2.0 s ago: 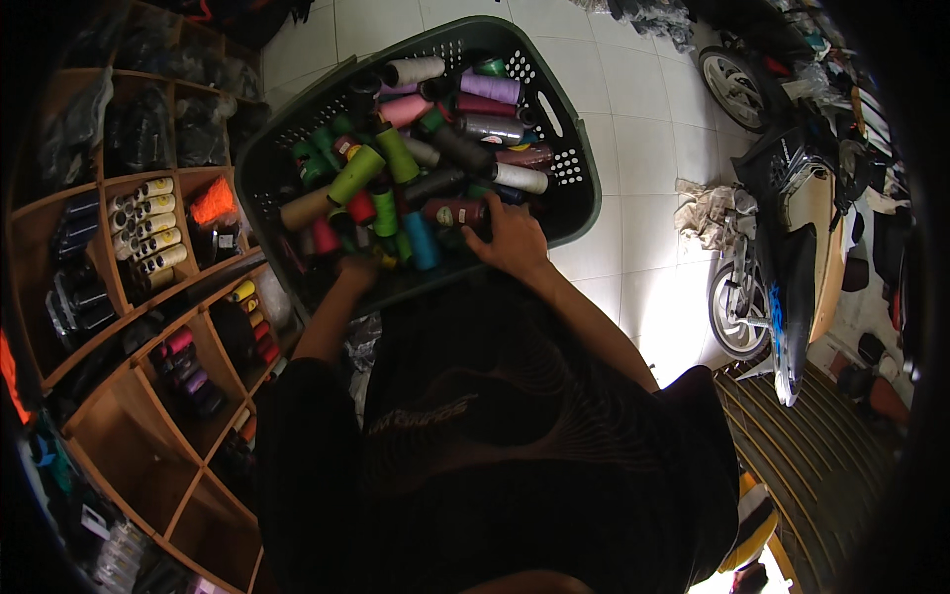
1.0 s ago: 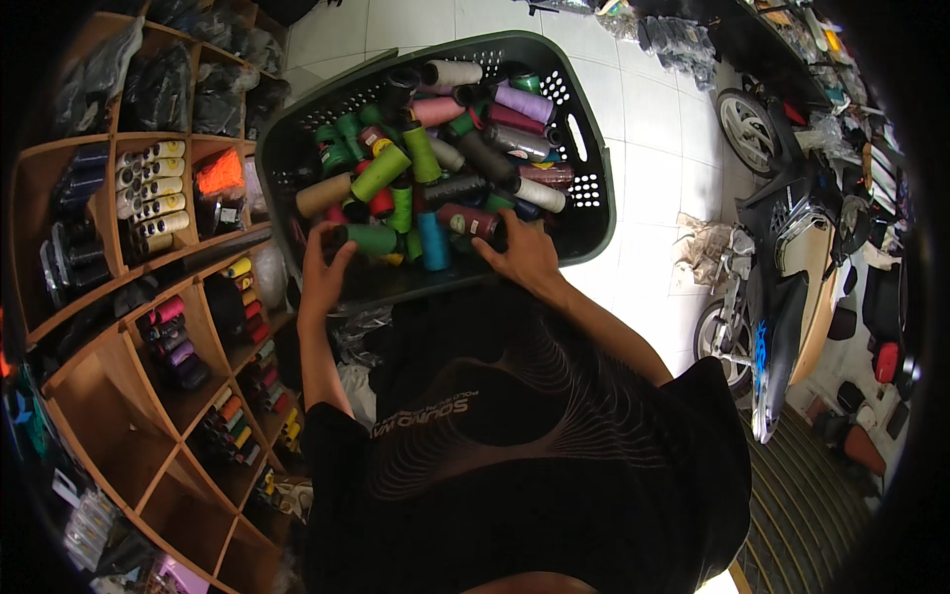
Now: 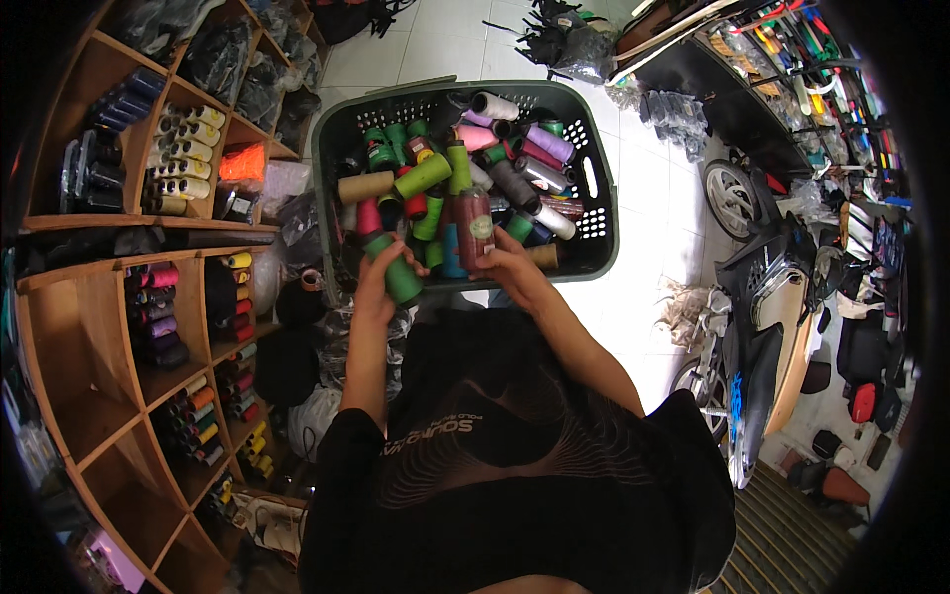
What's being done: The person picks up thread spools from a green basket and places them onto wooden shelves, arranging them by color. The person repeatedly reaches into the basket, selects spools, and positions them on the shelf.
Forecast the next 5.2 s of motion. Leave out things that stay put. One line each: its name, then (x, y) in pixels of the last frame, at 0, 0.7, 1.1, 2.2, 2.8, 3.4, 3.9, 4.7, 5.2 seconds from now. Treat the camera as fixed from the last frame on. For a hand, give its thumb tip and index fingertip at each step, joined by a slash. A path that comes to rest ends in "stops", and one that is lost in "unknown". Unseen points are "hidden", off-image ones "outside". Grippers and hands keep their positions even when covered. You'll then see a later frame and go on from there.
green thread spool: (393, 270) (446, 313) (463, 402) (365, 468) (381, 456) (317, 358) (223, 336) (175, 343) (169, 344)
maroon wrapped thread spool: (475, 230) (506, 259) (510, 300) (394, 346) (301, 342) (315, 315) (322, 324) (315, 330) (251, 318)
left hand: (396, 244)/(399, 238) (415, 285)/(424, 267) (441, 369)/(436, 360) (351, 447)/(355, 446) (370, 448)/(373, 445) (320, 347)/(316, 349) (224, 321)/(208, 332) (184, 322)/(182, 337) (184, 318)/(179, 324)
right hand: (481, 259)/(471, 228) (512, 289)/(484, 267) (525, 316)/(495, 299) (400, 353)/(398, 346) (309, 351)/(314, 343) (324, 324)/(322, 314) (330, 328)/(331, 329) (323, 332)/(325, 334) (255, 315)/(242, 298)

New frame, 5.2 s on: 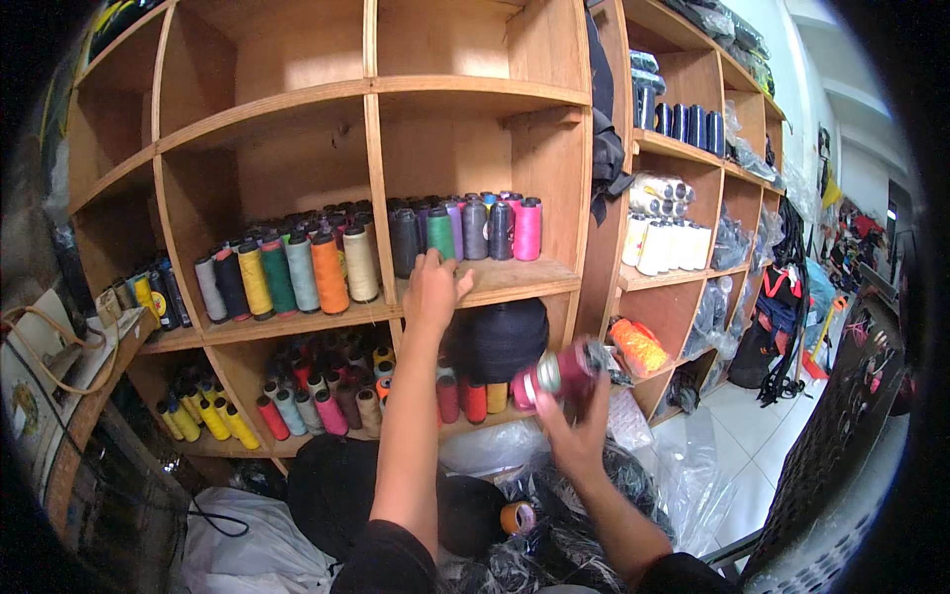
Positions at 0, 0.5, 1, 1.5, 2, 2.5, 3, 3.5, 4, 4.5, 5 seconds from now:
maroon wrapped thread spool: (557, 374) (476, 230) stops
left hand: (470, 277)/(455, 271) (460, 279)/(448, 275) (456, 279)/(448, 271) (438, 560)/(438, 566) outside unknown
right hand: (539, 396)/(569, 359) (463, 245)/(488, 228) (456, 261)/(486, 245) (470, 276)/(492, 267) unknown

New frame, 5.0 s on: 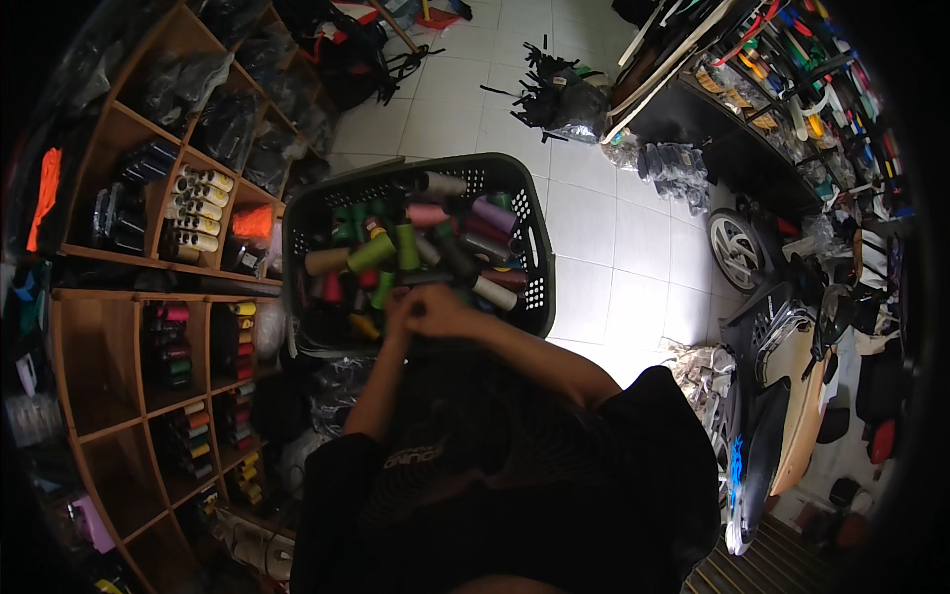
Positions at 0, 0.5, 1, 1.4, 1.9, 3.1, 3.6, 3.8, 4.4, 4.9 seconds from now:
tan thread spool: (327, 260) (327, 260) (335, 253) (329, 272) (334, 280) (465, 263) stops
left hand: (415, 292)/(407, 289) (382, 318)/(376, 316) (350, 257)/(337, 241) (341, 291)/(322, 277) (348, 294)/(326, 269) (434, 286)/(438, 251) (356, 324)/(353, 316) (373, 333)/(368, 324) (361, 334)/(356, 325) (366, 324)/(360, 314)
right hand: (409, 327)/(406, 316) (525, 253)/(527, 242) (513, 314)/(514, 301) (513, 308)/(513, 297) (514, 307)/(515, 298) (497, 322)/(500, 312) (517, 310)/(526, 300) (524, 308)/(531, 298) (518, 308)/(525, 306) (512, 308)/(519, 304)

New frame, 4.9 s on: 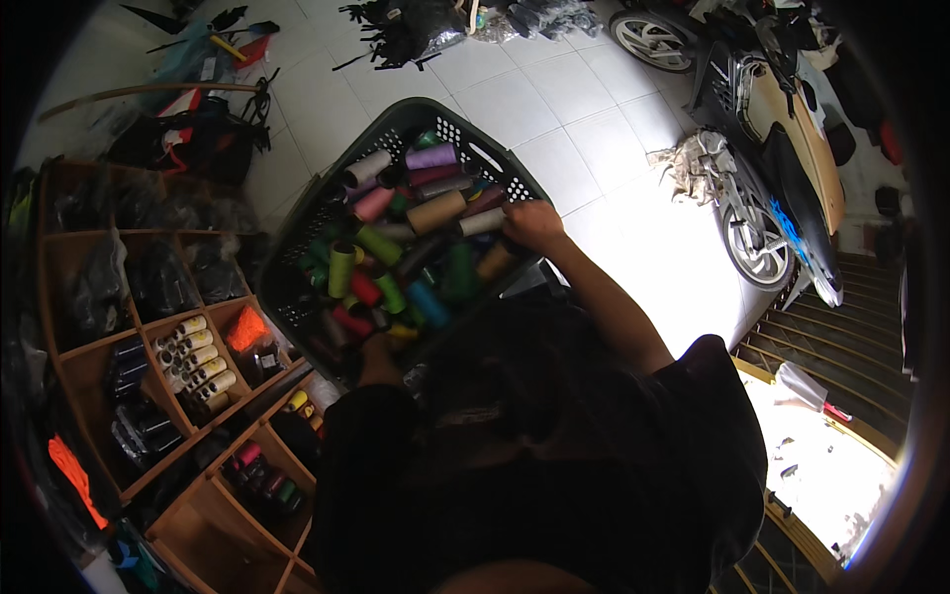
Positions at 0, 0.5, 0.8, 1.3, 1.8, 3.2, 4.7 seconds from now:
tan thread spool: (436, 212) (436, 212) (436, 212) (436, 212) (436, 212) (405, 337) hidden
mauve thread spool: hidden hidden hidden hidden (414, 322) (498, 223) (505, 225)
left hand: (399, 333)/(387, 328) (395, 337)/(383, 331) (400, 350)/(387, 345) (402, 352)/(387, 352) (401, 326)/(394, 329) (406, 343)/(389, 327) (433, 274)/(418, 255)
right hand: (507, 223)/(511, 215) (505, 223)/(507, 214) (504, 224)/(508, 214) (504, 226)/(509, 216) (471, 245)/(467, 220) (481, 211)/(485, 209) (483, 215)/(473, 203)

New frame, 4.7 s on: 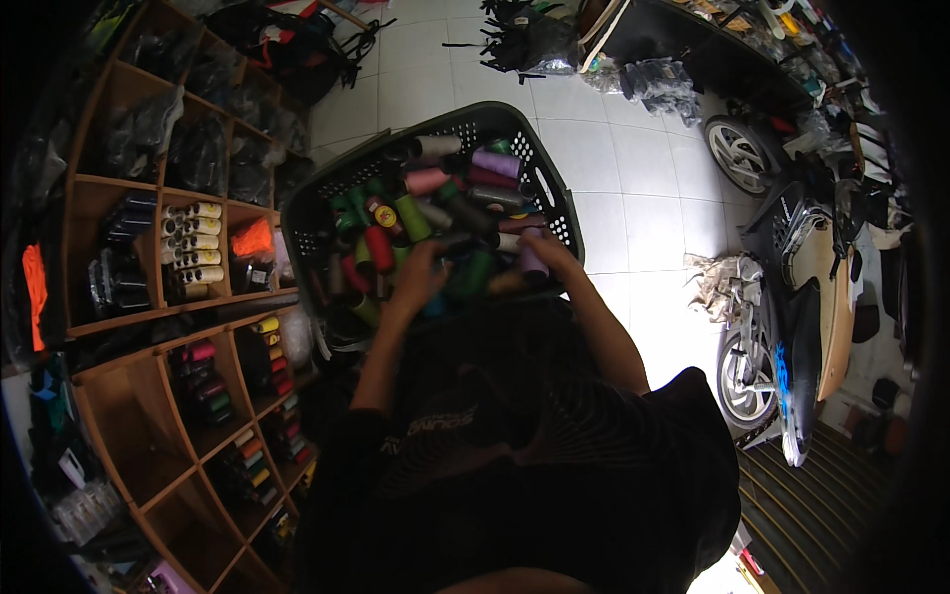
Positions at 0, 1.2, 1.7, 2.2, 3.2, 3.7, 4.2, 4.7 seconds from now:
mauve thread spool: (533, 255) (529, 254) (517, 260) (512, 263) (503, 268) (509, 282) (504, 244) (553, 224)
dark green thread spool: (472, 275) (472, 275) (472, 275) (474, 260) (389, 280) (376, 283) stops
navy blue thread spool: hidden hidden hidden hidden (493, 245) (465, 247) (375, 260) (372, 305)
white thread spool: (509, 242) (383, 299) (380, 302) (377, 306) hidden hidden hidden hidden
left hand: (449, 269)/(443, 245) (381, 319)/(362, 295) (400, 289)/(382, 270) (484, 274)/(471, 240) (388, 285)/(379, 271) (454, 253)/(446, 241) (393, 255)/(370, 246) (389, 303)/(359, 295)
right hand: (518, 237)/(514, 223) (514, 244)/(523, 227) (497, 268)/(500, 255) (494, 267)/(500, 257) (499, 265)/(514, 255) (495, 299)/(478, 270) (489, 217)/(485, 228) (549, 194)/(545, 198)

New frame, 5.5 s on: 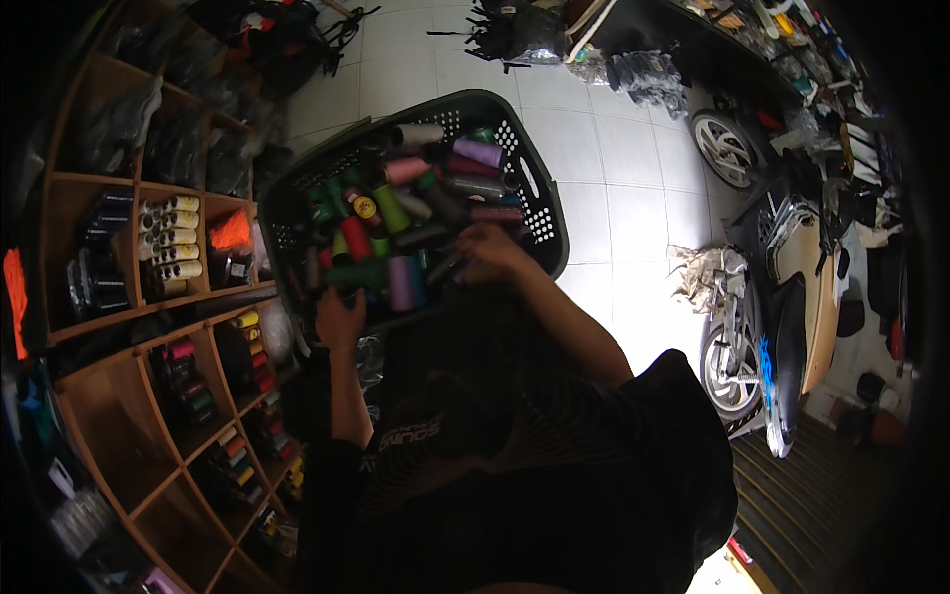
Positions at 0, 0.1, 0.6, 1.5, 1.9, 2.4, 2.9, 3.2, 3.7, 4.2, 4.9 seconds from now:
lavender thread spool: (478, 151) (478, 151) (478, 151) (478, 151) (474, 150) (480, 180) (503, 199) (470, 219) (449, 226) (446, 274) (443, 274)
grey wrapped thread spool: (477, 184) (477, 184) (477, 184) (477, 184) (473, 193) (470, 202) (478, 201) (445, 223) (421, 238) (403, 269) (386, 279)
left hand: (362, 292)/(342, 286) (359, 292)/(340, 286) (354, 296)/(333, 287) (348, 293)/(338, 290) (348, 294)/(342, 293) (348, 294)/(344, 292) (351, 294)/(345, 294) (351, 294)/(345, 293) (408, 249)/(398, 234) (394, 248)/(394, 244) (397, 283)/(371, 262)
right hand: (456, 246)/(459, 238) (469, 226)/(477, 217) (474, 251)/(488, 224) (476, 253)/(487, 228) (478, 199)/(475, 143) (479, 225)/(492, 166) (476, 225)/(510, 197) (449, 245)/(466, 219) (440, 258)/(444, 229) (461, 269)/(455, 246) (484, 210)/(484, 180)

